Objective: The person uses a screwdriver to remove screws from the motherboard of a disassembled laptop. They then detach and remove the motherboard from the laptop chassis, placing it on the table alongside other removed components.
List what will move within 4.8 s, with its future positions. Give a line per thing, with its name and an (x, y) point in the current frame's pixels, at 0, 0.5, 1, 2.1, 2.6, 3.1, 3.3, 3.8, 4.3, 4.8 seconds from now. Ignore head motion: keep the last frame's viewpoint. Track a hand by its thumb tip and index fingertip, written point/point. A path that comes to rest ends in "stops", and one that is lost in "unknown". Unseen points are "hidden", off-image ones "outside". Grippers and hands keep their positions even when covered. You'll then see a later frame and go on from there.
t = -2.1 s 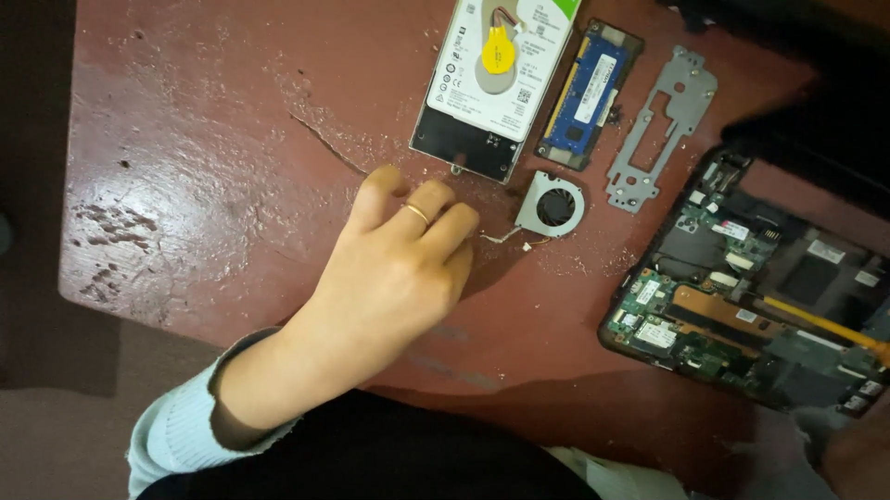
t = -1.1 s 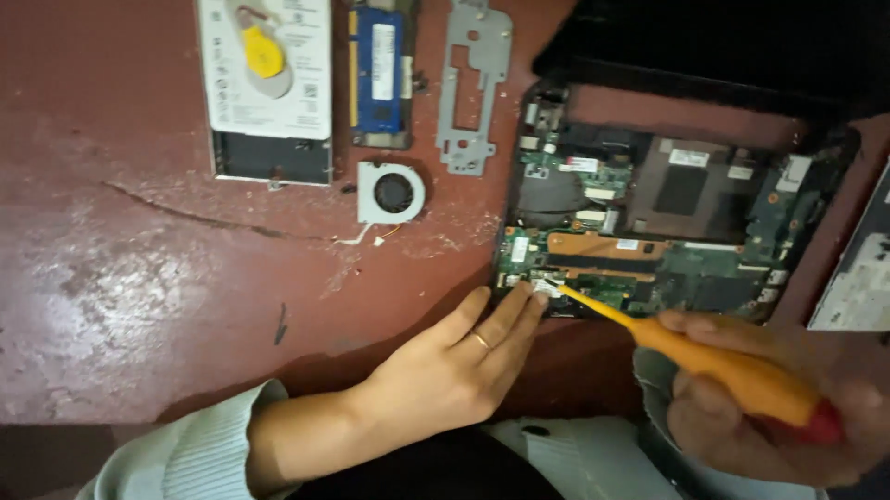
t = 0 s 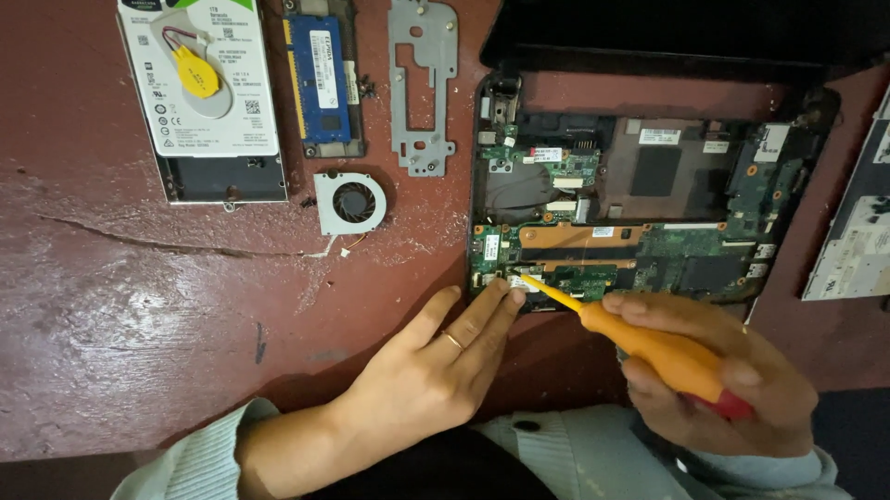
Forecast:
yellow screwdriver with red cap: (642, 344) (638, 352) (635, 352) (582, 347) (614, 319) (612, 344) (594, 325) (595, 371) (589, 356) (620, 412)
left hand: (501, 344)/(514, 313) (498, 345)/(512, 317) (497, 346)/(514, 313) (495, 347)/(512, 314) (499, 346)/(511, 317) (500, 344)/(507, 323) (496, 344)/(507, 323) (523, 334)/(567, 284) (590, 361)/(586, 312) (592, 402)/(604, 308)
right hand: (628, 355)/(710, 342) (623, 367)/(638, 312) (621, 373)/(647, 326) (556, 377)/(580, 349) (609, 348)/(633, 313) (585, 371)/(637, 337) (551, 333)/(620, 291) (593, 467)/(572, 352) (590, 402)/(608, 346) (612, 431)/(614, 395)

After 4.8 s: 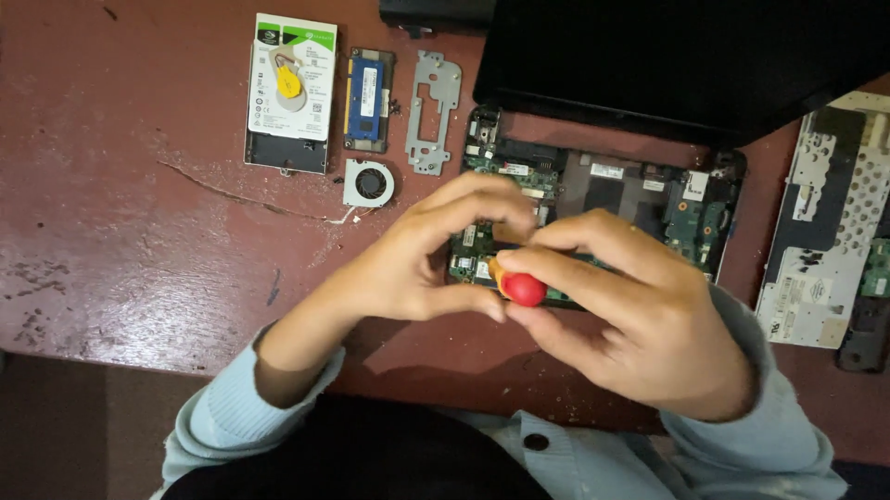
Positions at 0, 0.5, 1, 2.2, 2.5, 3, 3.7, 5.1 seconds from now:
yellow screwdriver with red cap: (510, 281) (508, 287) (514, 282) (510, 293) (530, 283) (554, 296) (616, 310) hidden
left hand: (506, 303)/(520, 237) (505, 308)/(527, 264) (503, 294)/(526, 269) (507, 294)/(512, 270) (485, 299)/(509, 254) (473, 280)/(493, 244) (493, 252)/(488, 249) (325, 230)/(318, 226)
right hand: (509, 305)/(502, 257) (519, 325)/(505, 290) (518, 320)/(506, 267) (491, 319)/(482, 257) (515, 296)/(492, 265) (551, 313)/(550, 290) (616, 338)/(644, 311) unknown

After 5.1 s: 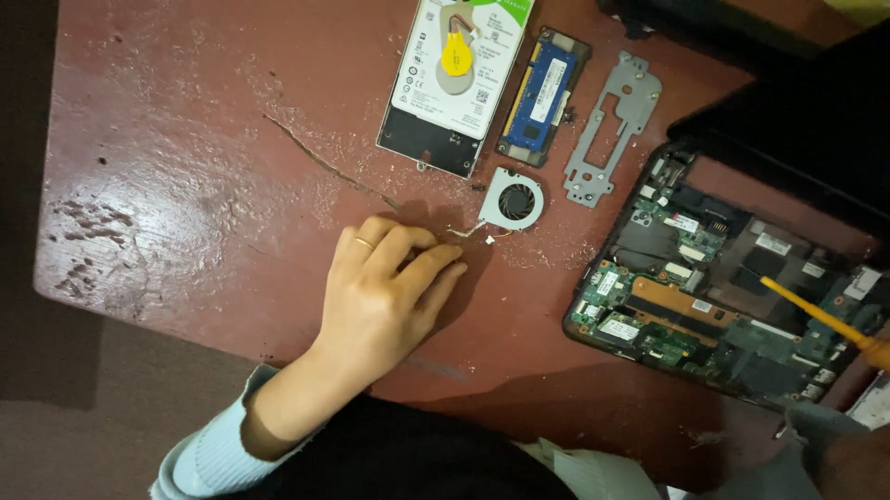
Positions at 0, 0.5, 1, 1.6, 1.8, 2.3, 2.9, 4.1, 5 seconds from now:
yellow screwdriver with red cap: hidden hidden outside (881, 360) (886, 354) stops
small wireless card with white label: (620, 329) (620, 329) (620, 329) (620, 329) (620, 330) (611, 327) (466, 236) (421, 191) (423, 188)
left hand: (459, 256)/(454, 251) (431, 233)/(429, 238) (511, 267)/(511, 271) (634, 334)/(644, 313) (631, 332)/(633, 316) (615, 318)/(617, 319) (461, 242)/(472, 233) (408, 174)/(411, 162) (430, 230)/(414, 181)

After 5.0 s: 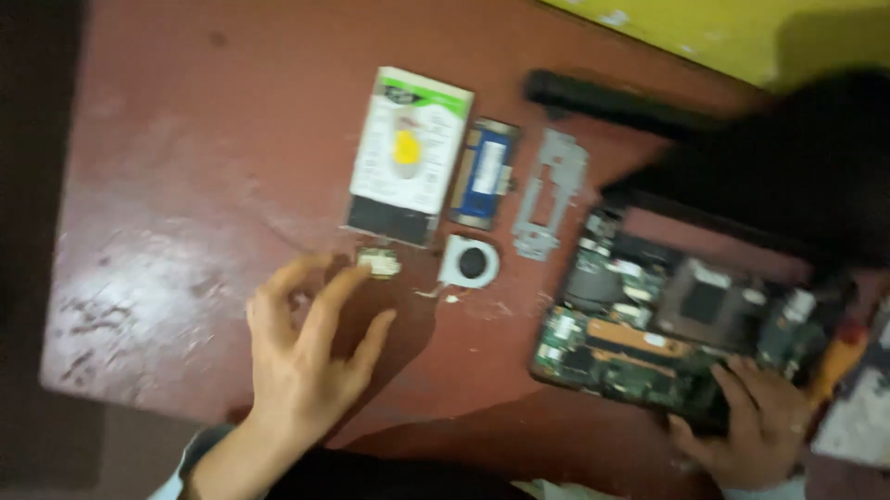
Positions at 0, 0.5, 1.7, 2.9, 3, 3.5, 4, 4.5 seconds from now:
yellow screwdriver with red cap: (832, 368) (832, 368) (835, 377) outside (840, 493) (829, 472) (782, 487) outside
left hand: (385, 306)/(364, 268) (594, 384)/(613, 340) (628, 412)/(619, 316) (593, 384)/(624, 378) (588, 384)/(623, 379) (594, 383)/(629, 381) (598, 396)/(630, 385) (597, 419)/(633, 398)
right hand: (673, 418)/(716, 371) (746, 477)/(770, 443) (811, 425)/(816, 413) (823, 473)/(835, 479) (758, 464)/(783, 456) (738, 437)/(818, 464) (715, 496)/(772, 453) outside

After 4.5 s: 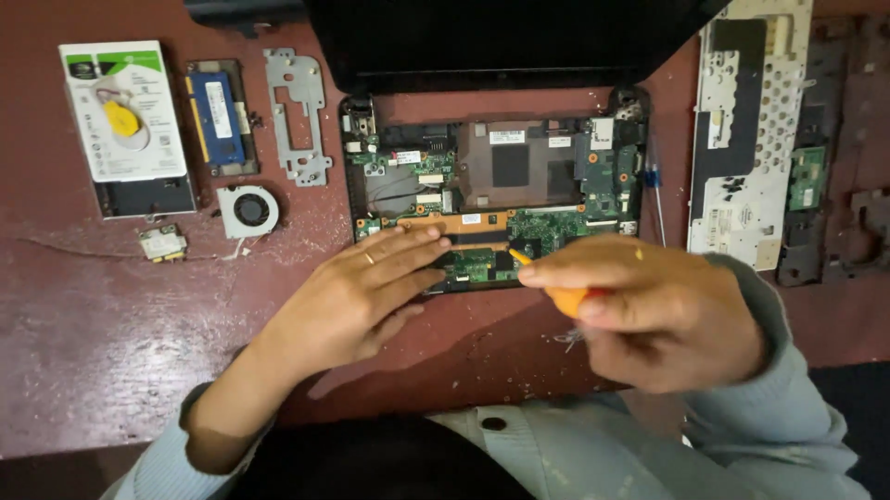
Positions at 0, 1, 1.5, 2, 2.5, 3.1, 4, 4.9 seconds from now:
yellow screwdriver with red cap: (562, 289) (566, 286) (566, 284) (564, 283) (565, 283) (568, 267) (737, 227) (627, 261)
left hand: (426, 308)/(447, 275) (549, 293)/(567, 272) (558, 310)/(572, 268) (557, 314)/(579, 269) (554, 306)/(560, 264) (499, 274)/(518, 231) (494, 260)/(494, 261) (511, 259)/(501, 240)
right hand: (579, 319)/(595, 302) (578, 335)/(576, 281) (562, 336)/(573, 273) (569, 325)/(574, 272) (552, 347)/(575, 246) (557, 293)/(565, 241) (798, 264)/(845, 168) (658, 279)/(678, 231)

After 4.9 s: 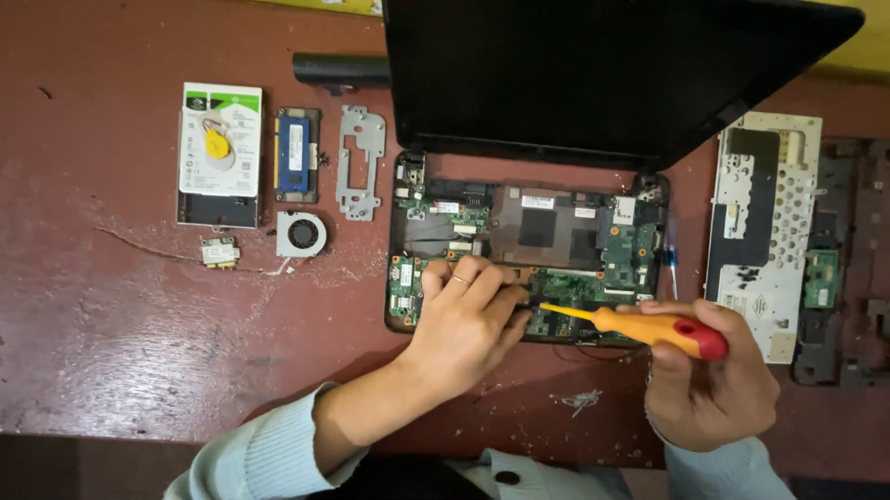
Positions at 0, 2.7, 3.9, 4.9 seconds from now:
yellow screwdriver with red cap: (637, 326) (696, 313) (567, 372) (570, 382)
left hand: (526, 311)/(518, 291) (269, 326)/(269, 297) (440, 338)/(457, 326) (440, 334)/(457, 324)
right hand: (666, 346)/(688, 304) (726, 338)/(749, 320) (625, 397)/(584, 355) (620, 408)/(584, 363)

